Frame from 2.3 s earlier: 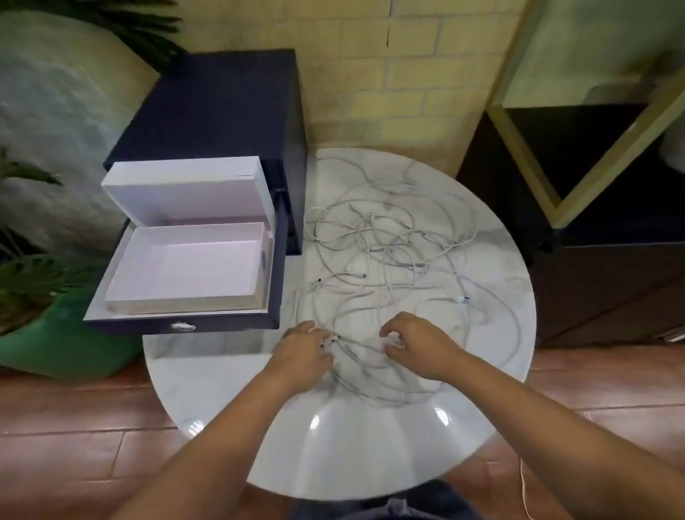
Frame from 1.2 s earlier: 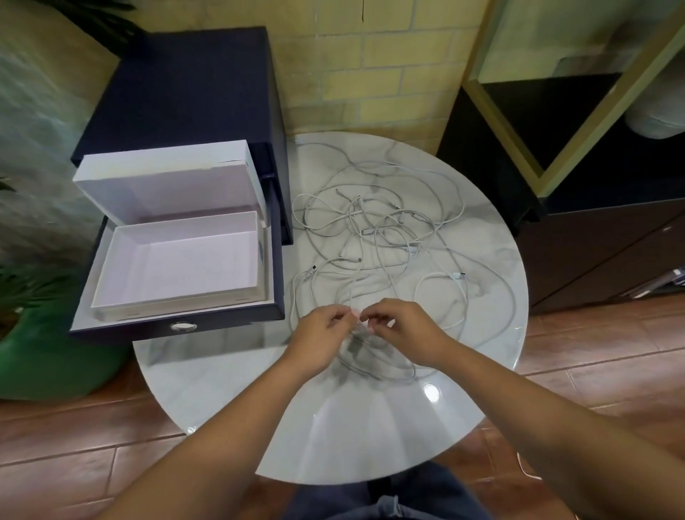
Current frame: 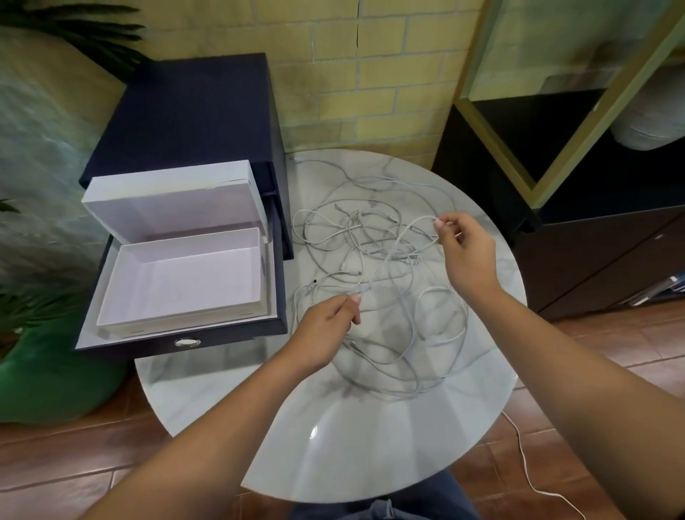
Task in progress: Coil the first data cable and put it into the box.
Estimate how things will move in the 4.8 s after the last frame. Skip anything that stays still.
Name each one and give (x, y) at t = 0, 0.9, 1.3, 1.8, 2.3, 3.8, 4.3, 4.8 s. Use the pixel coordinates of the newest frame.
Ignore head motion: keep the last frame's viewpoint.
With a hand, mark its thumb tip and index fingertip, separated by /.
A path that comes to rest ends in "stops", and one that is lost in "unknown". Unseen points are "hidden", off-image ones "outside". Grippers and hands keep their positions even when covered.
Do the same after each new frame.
white data cable: (394, 263) (410, 273) (427, 266) (434, 258) (443, 252) (417, 259) (395, 251) (379, 252)
left hand: (356, 293)/(356, 324) (387, 249)/(403, 241) (412, 267)/(430, 274) (429, 252)/(449, 269) (438, 244)/(463, 248) (411, 267)/(407, 275) (392, 247)/(402, 260) (368, 246)/(385, 267)
right hand: (441, 220)/(435, 222) (416, 273)/(414, 283) (429, 255)/(422, 253) (439, 235)/(434, 236) (456, 245)/(455, 246) (434, 254)/(433, 253) (423, 241)/(407, 241) (414, 232)/(414, 241)

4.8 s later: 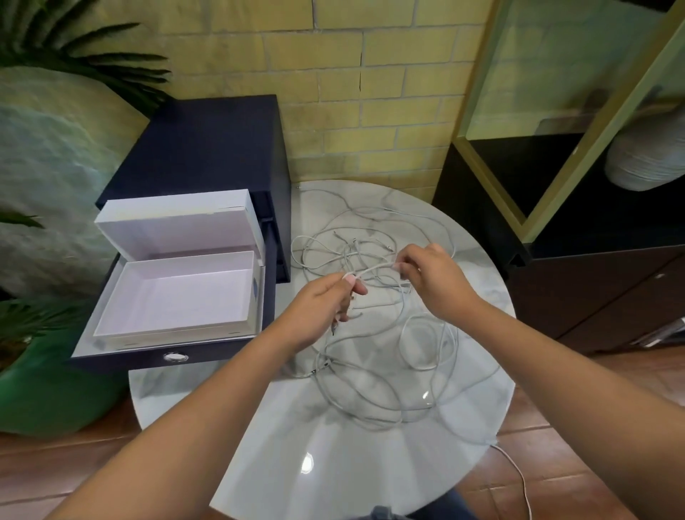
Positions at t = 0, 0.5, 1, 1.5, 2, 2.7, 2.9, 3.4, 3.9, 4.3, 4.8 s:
white data cable: (362, 279) (350, 278) (349, 274) (361, 286) (359, 282) (351, 257) (346, 255) (358, 283) (359, 285) (357, 292) (364, 290)
left hand: (350, 272)/(366, 294) (352, 264)/(365, 249) (351, 274)/(352, 242) (361, 302)/(366, 293) (361, 286)/(358, 305) (355, 238)/(373, 230) (353, 246)/(354, 224) (364, 285)/(359, 302) (362, 296)/(365, 298) (354, 286)/(364, 289) (353, 275)/(368, 274)
right hand: (399, 262)/(398, 269) (367, 307)/(365, 314) (371, 322)/(380, 326) (382, 293)/(389, 294) (389, 262)/(391, 264) (374, 292)/(373, 298) (357, 324)/(359, 334) (377, 275)/(377, 281) (376, 283)/(372, 274) (367, 282)/(362, 263) (369, 277)/(363, 255)

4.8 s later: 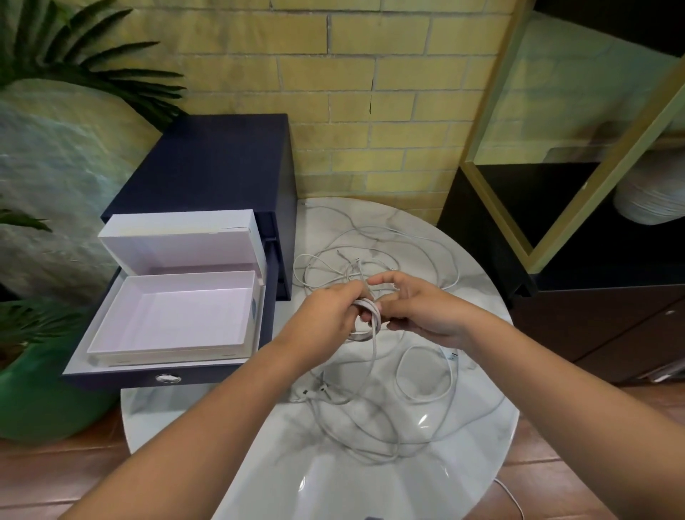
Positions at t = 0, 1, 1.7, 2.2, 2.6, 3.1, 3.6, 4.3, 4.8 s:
white data cable: (364, 319) (359, 319) (360, 317) (355, 331) (363, 323) (355, 307) (355, 304) (364, 313) (360, 308)
left hand: (353, 303)/(369, 303) (342, 303)/(369, 291) (340, 304)/(370, 296) (348, 315)/(369, 313) (364, 309)/(370, 292) (346, 274)/(346, 283) (351, 275)/(349, 281) (358, 282)/(356, 292) (347, 277)/(349, 285)
right hand: (370, 307)/(365, 282) (367, 309)/(374, 307) (391, 292)/(367, 281) (380, 302)/(376, 301) (375, 275)/(372, 279) (353, 303)/(363, 284) (355, 312)/(360, 290) (363, 305)/(357, 288) (370, 321)/(366, 298)

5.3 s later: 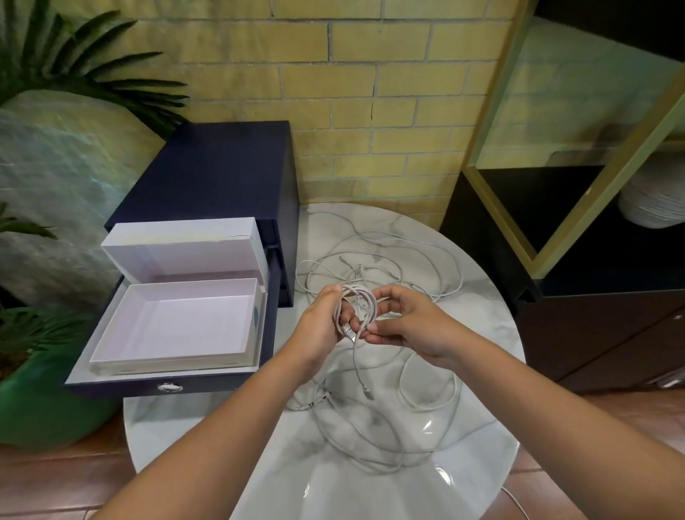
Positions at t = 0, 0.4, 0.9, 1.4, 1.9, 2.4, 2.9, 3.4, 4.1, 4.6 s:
white data cable: (356, 312) (364, 310) (362, 308) (360, 312) (368, 321) (370, 327) (363, 328) (363, 325) (368, 333) (363, 311)
left hand: (339, 287)/(355, 298) (355, 312)/(370, 290) (349, 300)/(360, 278) (342, 297)/(365, 277) (347, 312)/(374, 301) (350, 316)/(377, 307) (362, 299)/(357, 313) (355, 297)/(356, 304) (377, 314)/(371, 336) (352, 289)/(362, 305)
right hand: (369, 331)/(365, 303) (376, 328)/(372, 304) (373, 328)/(370, 299) (380, 304)/(359, 299) (387, 299)/(370, 301) (405, 300)/(386, 297) (401, 293)/(390, 295) (388, 301)/(385, 293) (394, 279)/(384, 282) (386, 310)/(386, 298)

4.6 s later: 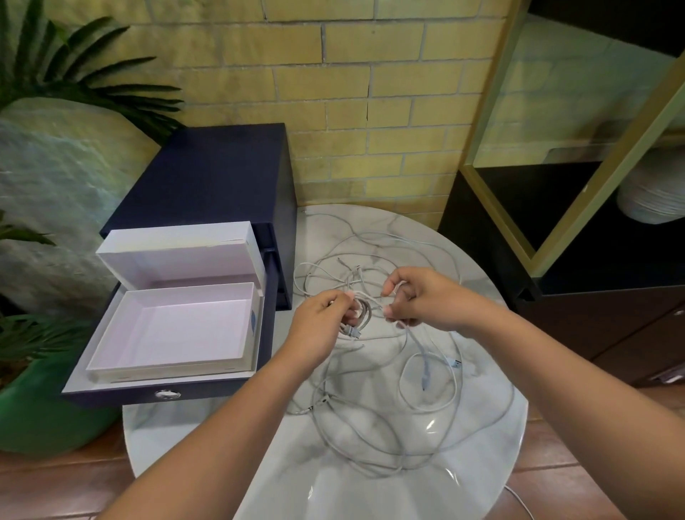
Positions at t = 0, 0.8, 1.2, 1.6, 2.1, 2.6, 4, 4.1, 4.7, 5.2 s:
white data cable: (361, 314) (368, 317) (372, 318) (367, 312) (362, 312) (365, 310) (371, 314) (371, 314) (353, 303) (357, 304)
left hand: (349, 291)/(359, 307) (360, 296)/(376, 304) (368, 292)/(377, 309) (379, 328)/(366, 319) (361, 315)/(354, 315) (379, 325)/(374, 304) (387, 335)/(376, 317) (385, 337)/(373, 318) (368, 318)/(345, 309) (378, 322)/(355, 314)
right hand: (383, 313)/(383, 300) (358, 324)/(386, 316) (377, 309)/(387, 303) (365, 308)/(370, 298) (386, 308)/(363, 298) (371, 314)/(363, 307) (389, 304)/(380, 303) (394, 300)/(384, 299) (387, 324)/(380, 326) (364, 327)/(364, 316)

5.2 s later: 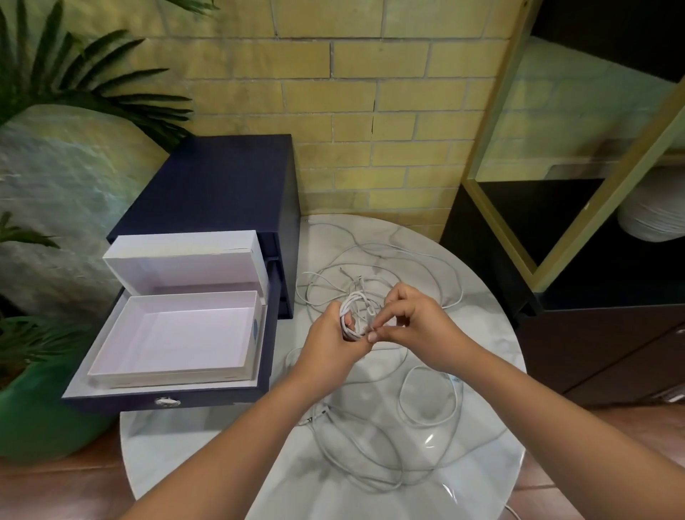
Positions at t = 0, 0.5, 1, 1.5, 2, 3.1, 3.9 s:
white data cable: (360, 315) (375, 325) (379, 330) (374, 326) (375, 312) (367, 302) (363, 311)
left hand: (380, 334)/(357, 326) (388, 343)/(376, 334) (362, 333)/(377, 323) (368, 330)/(370, 332) (359, 312)/(378, 312) (351, 296)/(367, 307) (357, 314)/(360, 281)
right hand: (366, 338)/(367, 328) (371, 343)/(367, 320) (374, 346)/(376, 322) (370, 345)/(370, 314) (364, 325)/(373, 303) (380, 301)/(373, 295) (367, 298)/(361, 289)

